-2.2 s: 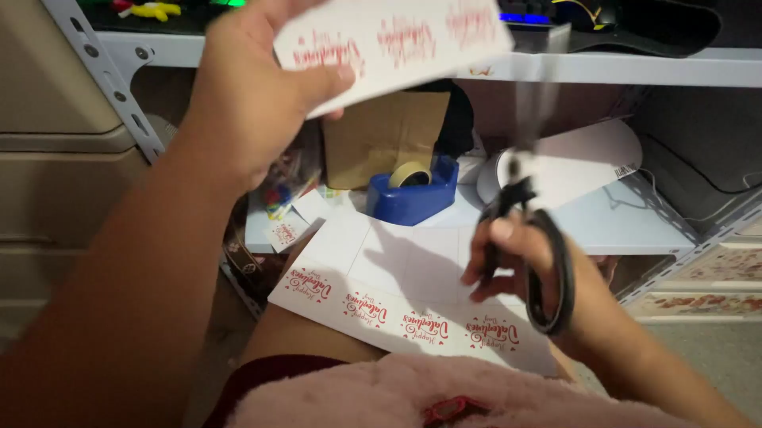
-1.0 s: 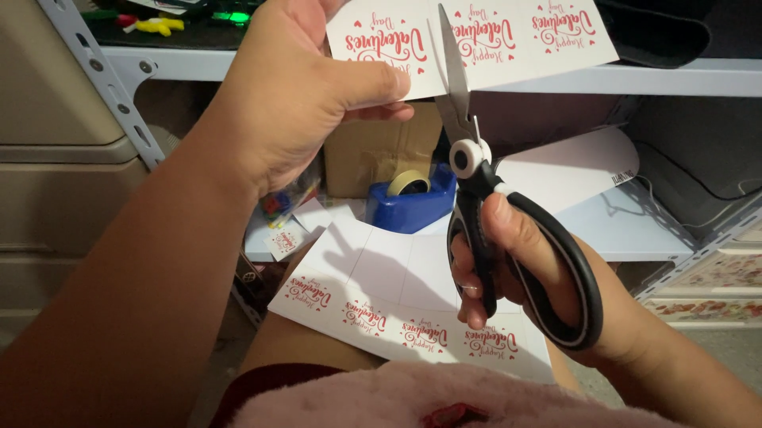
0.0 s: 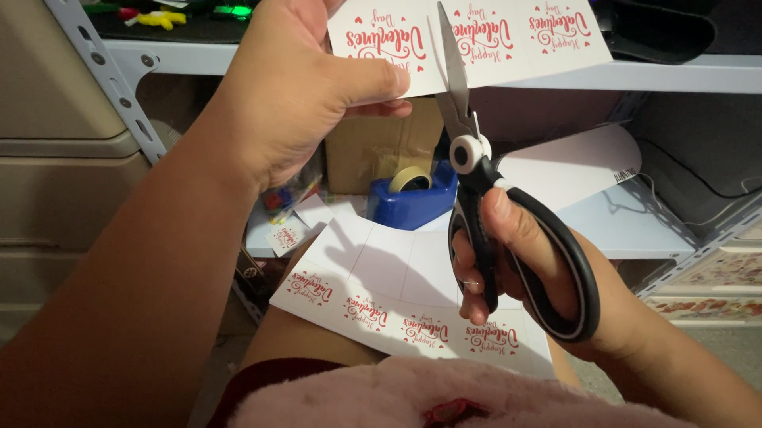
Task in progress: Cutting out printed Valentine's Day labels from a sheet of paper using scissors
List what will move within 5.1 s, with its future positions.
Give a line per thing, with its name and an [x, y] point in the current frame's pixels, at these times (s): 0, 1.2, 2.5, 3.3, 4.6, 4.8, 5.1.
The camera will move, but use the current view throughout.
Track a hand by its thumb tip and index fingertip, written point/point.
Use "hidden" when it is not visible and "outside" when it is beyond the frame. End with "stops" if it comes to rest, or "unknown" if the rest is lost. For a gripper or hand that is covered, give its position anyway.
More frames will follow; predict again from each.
black and white scissors: [476, 175] [471, 176] [470, 176] [467, 197] [492, 188] stops
partial sheet of Valentine's labels: [474, 42] [461, 48] [435, 63] [472, 65] [489, 76] [502, 78] [497, 80]
left hand: [410, 81]/outside [405, 58]/[402, 7] [414, 47]/[396, 3] [388, 48]/outside [425, 70]/outside [428, 70]/outside [428, 68]/outside
right hand: [495, 196]/[468, 266] [469, 207]/[482, 291] [460, 213]/[463, 287] [455, 224]/[460, 296] [474, 197]/[457, 258] [468, 201]/[463, 266] [465, 199]/[464, 269]

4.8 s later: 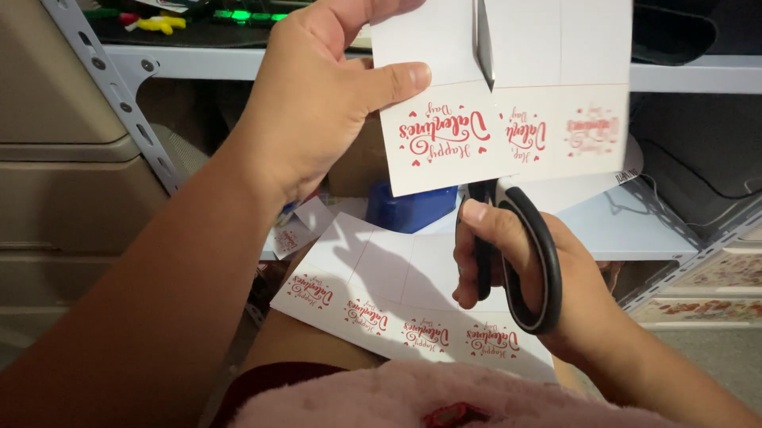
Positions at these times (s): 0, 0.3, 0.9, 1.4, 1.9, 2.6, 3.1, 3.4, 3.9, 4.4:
black and white scissors: [494, 193] [496, 191] [491, 205] [512, 209] [507, 209] [518, 197] [517, 195] [526, 177] stops
partial sheet of Valentine's labels: [500, 83] [496, 85] [459, 99] [497, 116] [491, 117] [472, 133] [481, 128] [477, 135] [511, 135] [486, 138]
left hand: [426, 75]/[421, 0] [426, 74]/outside [418, 46]/outside [444, 73]/outside [443, 84]/[438, 9] [462, 105]/[459, 25] [460, 106]/[453, 11] [475, 124]/[478, 14] [481, 133]/[485, 24] [481, 136]/[484, 27]
right hand: [467, 205]/[463, 270] [464, 204]/[463, 274] [445, 230]/[470, 298] [464, 234]/[465, 284] [462, 228]/[476, 289] [486, 261]/[458, 270] [496, 264]/[467, 273] [493, 236]/[513, 253] [495, 244]/[515, 252] [494, 246]/[512, 256]

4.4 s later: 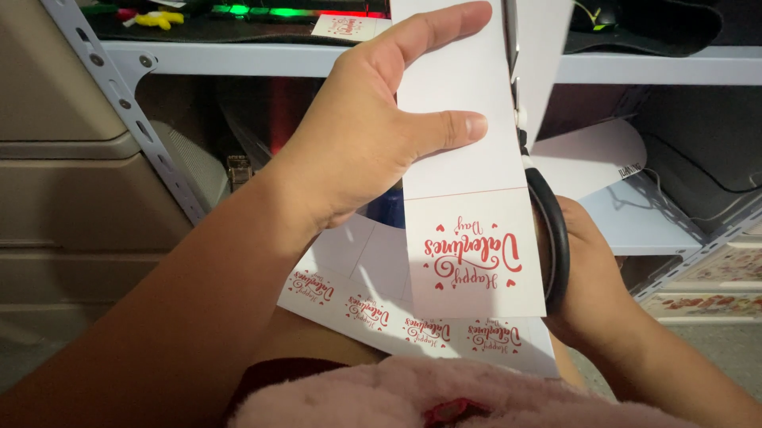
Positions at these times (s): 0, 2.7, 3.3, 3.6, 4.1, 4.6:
black and white scissors: [531, 172] [719, 101] [686, 123] [562, 167] [492, 195] [492, 182]
partial sheet of Valentine's labels: [488, 131] [486, 138] [481, 130] [428, 64] [444, 54] [451, 43]
single Valentine's label strip: hidden [487, 38] [383, 26] hidden hidden hidden
left hand: [483, 130]/[486, 16] [469, 31]/[482, 40] [428, 148]/[437, 113] [376, 8]/outside [403, 17]/outside [409, 21]/[365, 21]
right hand: [496, 242]/[515, 252] [579, 172]/[611, 151] [584, 142]/[590, 149] [543, 216]/[503, 217] [490, 229]/[449, 275] [500, 217]/[461, 273]

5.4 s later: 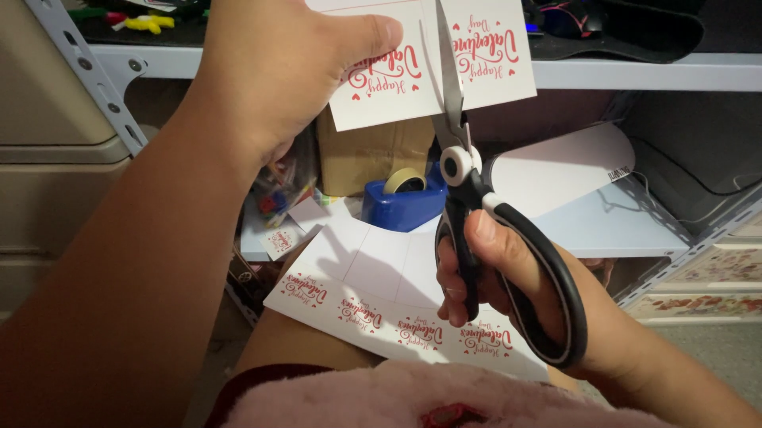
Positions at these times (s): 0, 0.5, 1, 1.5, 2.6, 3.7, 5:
black and white scissors: [467, 188] [462, 190] [459, 190] [476, 180] [501, 183] [529, 199] [508, 187]
partial sheet of Valentine's labels: [429, 59] [423, 64] [419, 66] [444, 71] [475, 71] [485, 106] [465, 121]
left hand: [390, 35]/[342, 49] [393, 40]/[346, 43] [393, 42]/[341, 56] [425, 65]/[395, 52] [462, 67]/[445, 20] [471, 83]/[457, 21] [459, 40]/[437, 15]
right hand: [474, 219]/[448, 280] [466, 219]/[454, 284] [456, 225]/[465, 296] [485, 195]/[461, 280] [471, 210]/[469, 273] [472, 227]/[470, 261] [469, 222]/[460, 286]

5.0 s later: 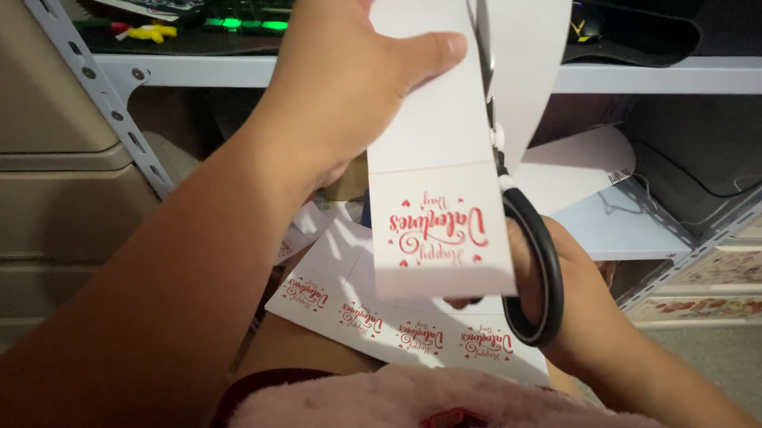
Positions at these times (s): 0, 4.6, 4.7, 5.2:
black and white scissors: [508, 190] [547, 180] [551, 176] [536, 185]
partial sheet of Valentine's labels: [464, 125] [419, 34] [410, 28] [404, 36]
left hand: [457, 45]/[435, 20] [406, 20]/[442, 12] [408, 9]/[435, 10] [425, 15]/[427, 15]
right hand: [470, 226]/[462, 290] [510, 230]/[529, 278] [514, 228]/[534, 279] [505, 235]/[529, 286]

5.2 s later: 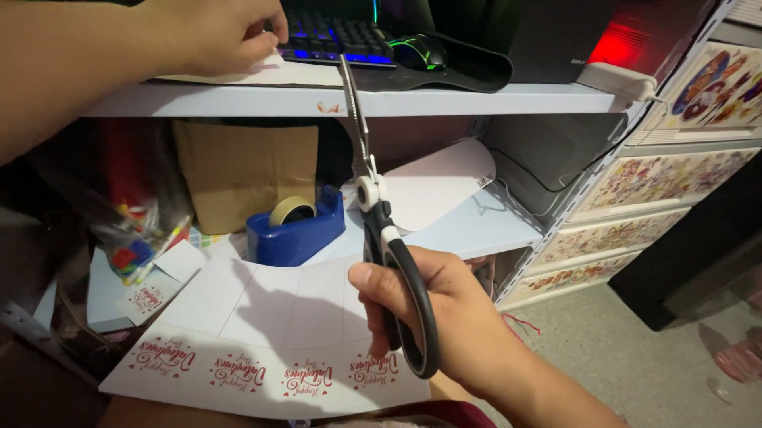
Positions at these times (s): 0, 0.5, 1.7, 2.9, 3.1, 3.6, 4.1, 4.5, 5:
black and white scissors: [375, 216] [375, 215] [360, 289] [369, 290] [374, 289] [381, 274] [392, 258] [404, 242] [422, 224]
partial sheet of Valentine's labels: [256, 62] [226, 50] [235, 67] stops
full sheet of four Valentine's labels: [274, 336] [274, 336] [278, 325] [270, 343] [269, 339] [263, 316] [261, 308] [256, 301] [246, 285]
left hand: [269, 42]/[274, 43] [195, 113]/[213, 43] [220, 285]/[208, 243] [194, 276]/[186, 280] [194, 295]/[194, 301] [176, 267]/[184, 260] [166, 258]/[193, 256] [151, 242]/[174, 247] [143, 236]/[177, 237]
right hand: [352, 270]/[380, 317] [351, 269]/[381, 319] [383, 323]/[393, 326] [390, 321]/[403, 319] [394, 320]/[404, 321] [398, 311]/[408, 319] [395, 305]/[407, 307] [402, 288]/[408, 288] [404, 277]/[421, 268]

